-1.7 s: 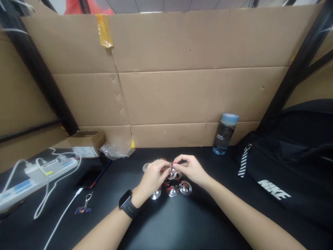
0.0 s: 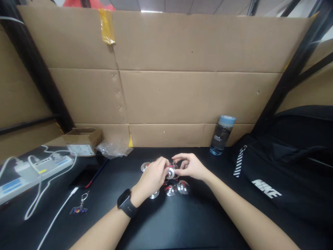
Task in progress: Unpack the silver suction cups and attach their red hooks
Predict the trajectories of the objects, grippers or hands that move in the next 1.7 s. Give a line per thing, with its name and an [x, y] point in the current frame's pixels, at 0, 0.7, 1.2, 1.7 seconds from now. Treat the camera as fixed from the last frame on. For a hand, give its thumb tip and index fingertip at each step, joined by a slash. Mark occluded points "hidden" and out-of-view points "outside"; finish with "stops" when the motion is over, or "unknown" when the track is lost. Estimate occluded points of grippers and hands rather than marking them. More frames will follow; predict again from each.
silver suction cup with red hook: [177, 164] [193, 156] [190, 159] [189, 162]
silver suction cup with red hook: [170, 172] [170, 172] [171, 172] [153, 158]
left hand: [167, 168]/[168, 168] [166, 166]/[166, 168] [167, 170]/[167, 172] [153, 160]/[153, 159]
right hand: [176, 173]/[174, 160] [193, 161]/[189, 152] [190, 166]/[185, 157] [190, 167]/[185, 160]

